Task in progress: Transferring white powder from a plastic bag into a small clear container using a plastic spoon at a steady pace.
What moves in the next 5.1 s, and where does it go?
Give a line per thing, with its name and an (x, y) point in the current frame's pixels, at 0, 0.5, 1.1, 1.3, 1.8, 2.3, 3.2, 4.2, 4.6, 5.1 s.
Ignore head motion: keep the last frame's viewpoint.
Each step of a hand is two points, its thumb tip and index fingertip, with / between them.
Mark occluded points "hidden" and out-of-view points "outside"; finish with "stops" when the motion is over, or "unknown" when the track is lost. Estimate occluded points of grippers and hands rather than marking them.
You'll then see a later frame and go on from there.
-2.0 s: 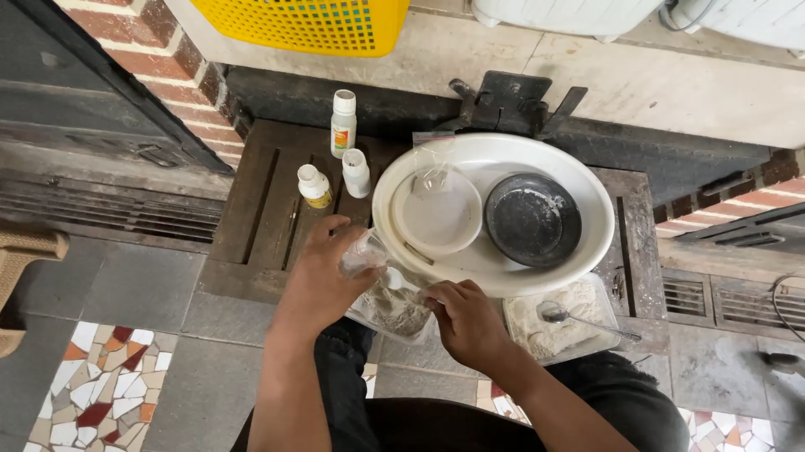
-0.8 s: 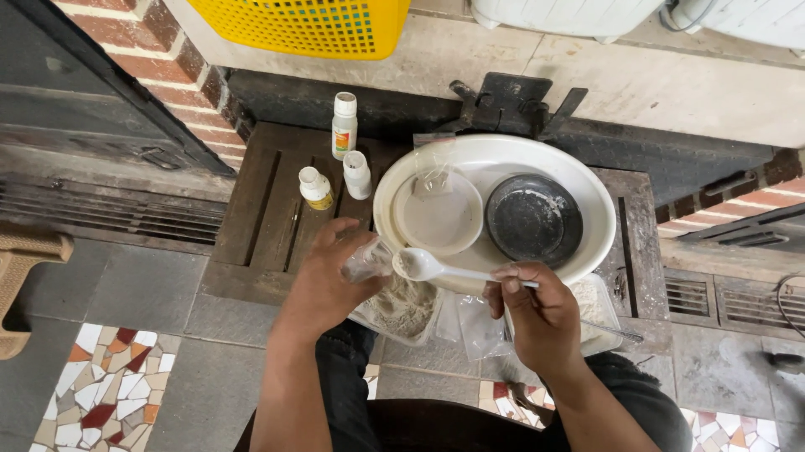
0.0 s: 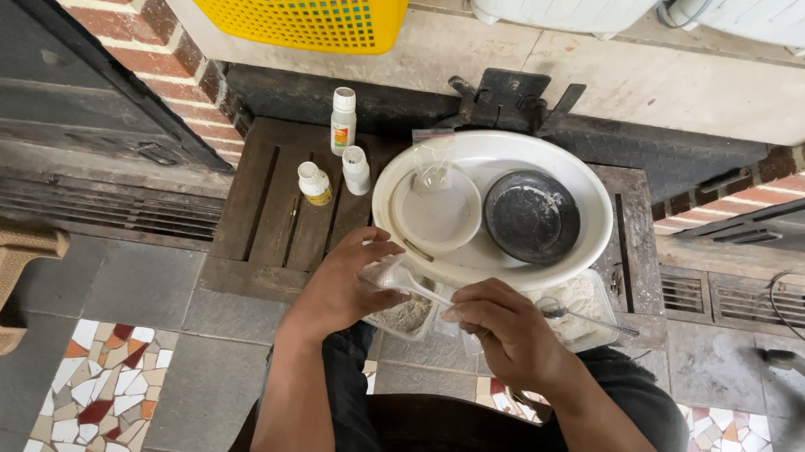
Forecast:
small clear plastic bag: (385, 275) (362, 248) (366, 250) (364, 250) (372, 261) (363, 252) (365, 253) (364, 249) (385, 263) (359, 242)
white plastic spoon: (434, 296) (433, 297) (421, 293) (431, 288) (464, 271) (448, 279) (416, 290) (469, 262) (434, 285) (409, 299)
left hand: (403, 298)/(404, 254) (384, 261)/(374, 222) (386, 272)/(377, 227) (384, 268)/(374, 226) (390, 278)/(382, 240) (378, 268)/(372, 233) (379, 267)/(371, 230) (380, 263)/(372, 224) (404, 285)/(402, 240) (376, 253)/(362, 219)
right hand: (467, 316)/(447, 316) (443, 309)/(442, 308) (429, 304)/(427, 300) (441, 297)/(436, 297) (504, 272)/(486, 274) (482, 297)/(469, 299) (424, 301)/(419, 299) (521, 272)/(499, 269) (452, 302)/(439, 298) (424, 309)/(419, 306)

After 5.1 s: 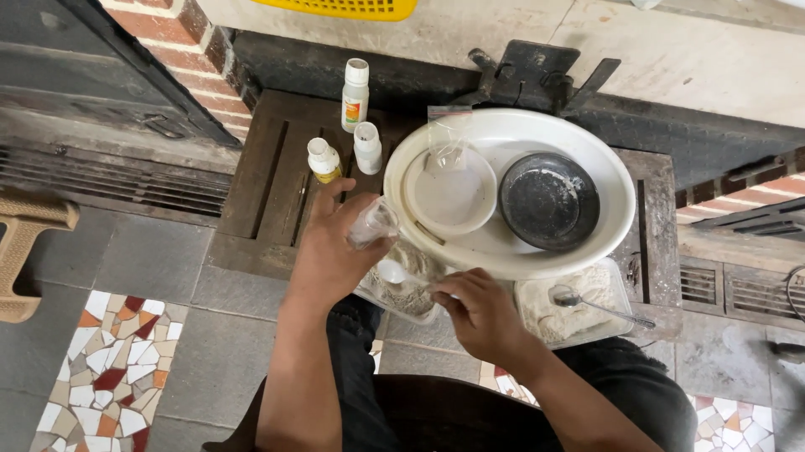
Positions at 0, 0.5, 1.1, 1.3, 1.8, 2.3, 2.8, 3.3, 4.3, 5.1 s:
small clear plastic bag: (372, 223) (375, 225) (374, 226) (374, 227) (370, 222) (393, 243) (367, 219) (371, 220) (372, 222) (397, 253)
white plastic spoon: (421, 284) (422, 282) (425, 276) (426, 275) (449, 266) (483, 253) (473, 271) (430, 276) (439, 269) (468, 262)
left hand: (390, 236)/(375, 199) (389, 241)/(379, 202) (390, 242)/(381, 203) (391, 242)/(380, 202) (389, 239)/(374, 198) (419, 264)/(412, 218) (390, 238)/(372, 193) (393, 239)/(376, 195) (389, 239)/(374, 196) (418, 272)/(414, 227)
right hand: (436, 295)/(432, 291) (432, 293)/(426, 290) (435, 289)/(433, 288) (438, 286)/(433, 286) (485, 264)/(470, 266) (532, 261)/(508, 259) (499, 293)/(494, 290) (435, 292)/(433, 288) (457, 273)/(452, 275) (496, 269)/(484, 271)

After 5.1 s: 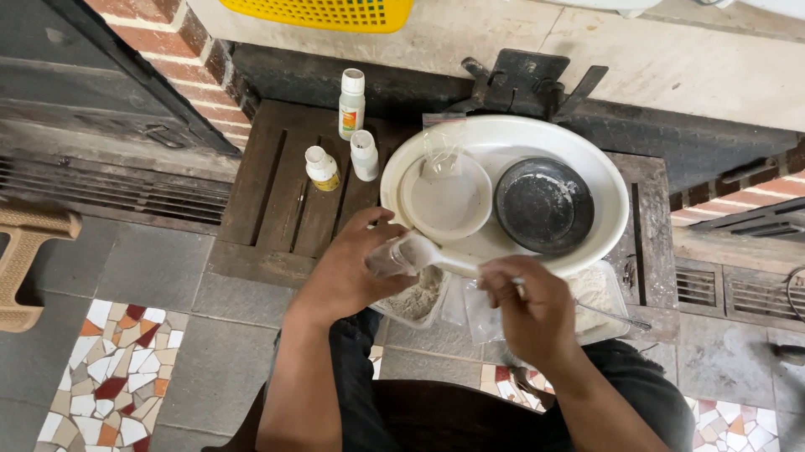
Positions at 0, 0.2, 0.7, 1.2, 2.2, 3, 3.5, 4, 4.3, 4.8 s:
small clear plastic bag: (392, 256) (391, 255) (361, 224) (341, 222) (343, 222) (343, 221) (344, 220) (349, 221) stops
white plastic spoon: (463, 265) (438, 279) (466, 276) (407, 279) (414, 281) (431, 281) (423, 285) (418, 286) (416, 284) (414, 278)
left hand: (413, 275)/(409, 231) (414, 279)/(410, 233) (384, 241)/(366, 199) (359, 234)/(347, 188) (364, 233)/(347, 191) (365, 232)/(347, 190) (370, 234)/(347, 189) (376, 238)/(358, 196) (380, 242)/(357, 201) (381, 243)/(355, 201)
right hand: (490, 271)/(479, 274) (465, 298)/(452, 296) (508, 300)/(499, 300) (415, 299)/(417, 304) (420, 305)/(418, 305) (438, 299)/(431, 299) (435, 302)/(428, 302) (432, 304)/(426, 300) (430, 296)/(425, 293) (429, 289)/(424, 285)

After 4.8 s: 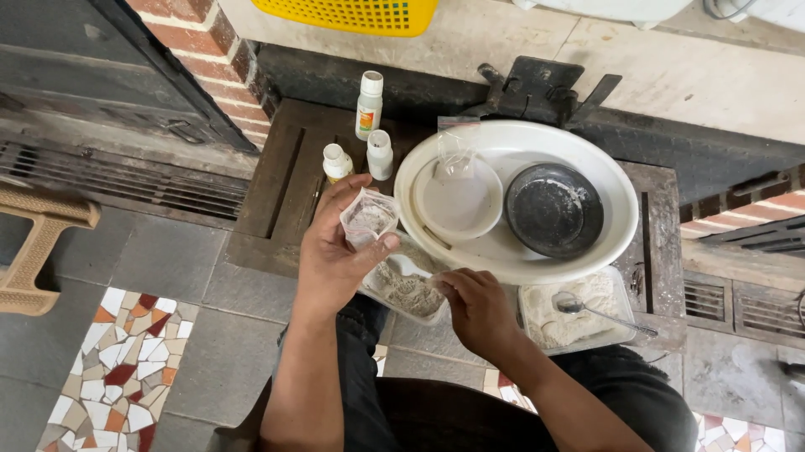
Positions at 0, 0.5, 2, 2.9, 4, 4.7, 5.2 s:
small clear plastic bag: (369, 220) (368, 219) (403, 246) (476, 266) (523, 245) (500, 267) (491, 270)
white plastic spoon: (425, 274) (435, 269) (469, 271) (415, 272) stops
left hand: (397, 237)/(374, 195) (397, 236)/(376, 193) (423, 270)/(416, 219) (503, 288)/(479, 237) (525, 317)/(467, 219) (516, 296)/(504, 241) (504, 299)/(496, 240)
right hand: (440, 285)/(435, 281) (446, 279)/(442, 276) (505, 297)/(487, 291) (483, 299)/(496, 261) (538, 262)/(539, 268) (510, 289)/(507, 290) (493, 300)/(493, 295)

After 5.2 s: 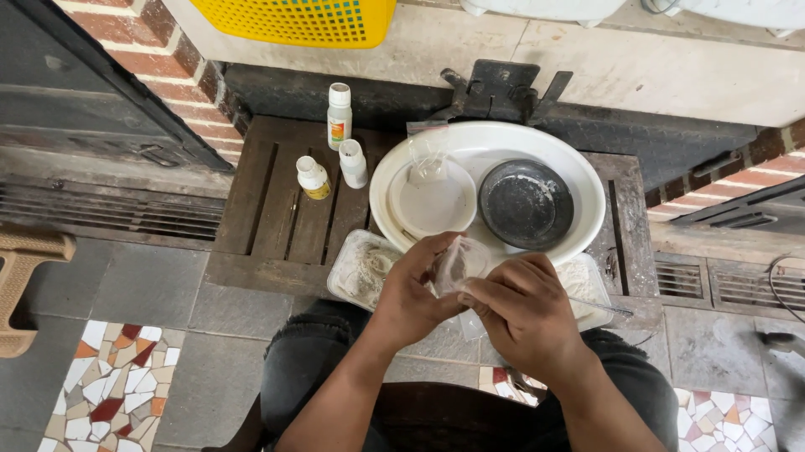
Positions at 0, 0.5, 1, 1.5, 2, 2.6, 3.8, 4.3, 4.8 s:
small clear plastic bag: (460, 266) (346, 218) (351, 217) (350, 219) (352, 221) (353, 223) (390, 247) (393, 248) (353, 225)
white plastic spoon: (381, 275) (381, 275) (407, 289) (398, 282) (412, 267) (414, 270) (488, 249) (460, 261) (414, 266)
left hand: (475, 293)/(464, 237) (379, 235)/(344, 188) (388, 235)/(353, 191) (384, 234)/(349, 189) (385, 238)/(352, 193) (386, 240)/(354, 197) (409, 270)/(397, 216) (416, 277)/(413, 233) (377, 239)/(349, 197)
right hand: (464, 295)/(463, 290) (426, 317)/(436, 273) (423, 302)/(414, 280) (412, 293)/(404, 285) (429, 273)/(426, 269) (427, 275)/(425, 269) (540, 261)/(522, 259) (502, 293)/(493, 289) (435, 270)/(431, 268)

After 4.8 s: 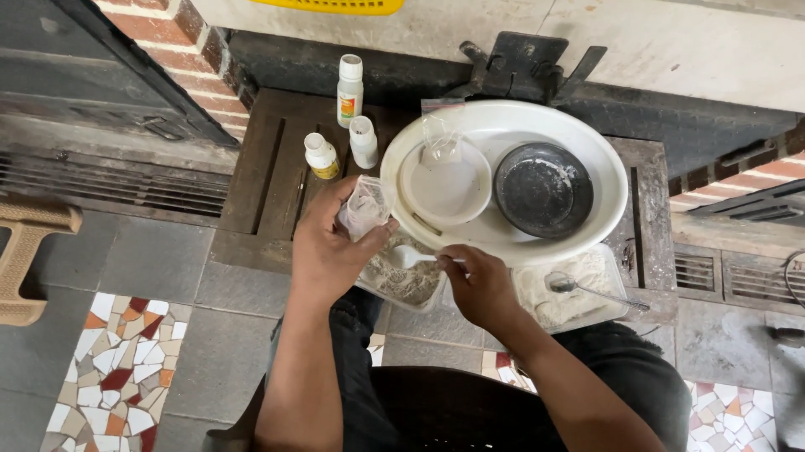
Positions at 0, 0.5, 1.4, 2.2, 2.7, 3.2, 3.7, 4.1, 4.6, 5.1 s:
small clear plastic bag: (365, 210) (374, 212) (390, 224) (361, 207) (335, 202) (360, 213) (355, 210) (374, 214) (419, 243) (426, 246)
white plastic spoon: (430, 257) (431, 259) (499, 241) (490, 257) (437, 260) (441, 265) (446, 261) (483, 256) (469, 259) (453, 261)
left hand: (389, 225)/(361, 181) (396, 231)/(368, 185) (403, 243)/(389, 196) (383, 225)/(370, 189) (364, 198)/(341, 180) (395, 213)/(373, 195) (395, 219)/(366, 195) (410, 227)/(384, 196) (439, 265)/(430, 214) (447, 273)/(435, 216)
right hand: (446, 258)/(443, 256) (440, 259)/(441, 258) (551, 239)/(535, 238) (520, 279)/(517, 266) (451, 261)/(449, 259) (451, 273)/(449, 270) (466, 264)/(460, 261) (529, 252)/(523, 250) (485, 270)/(477, 270) (481, 276)/(465, 277)

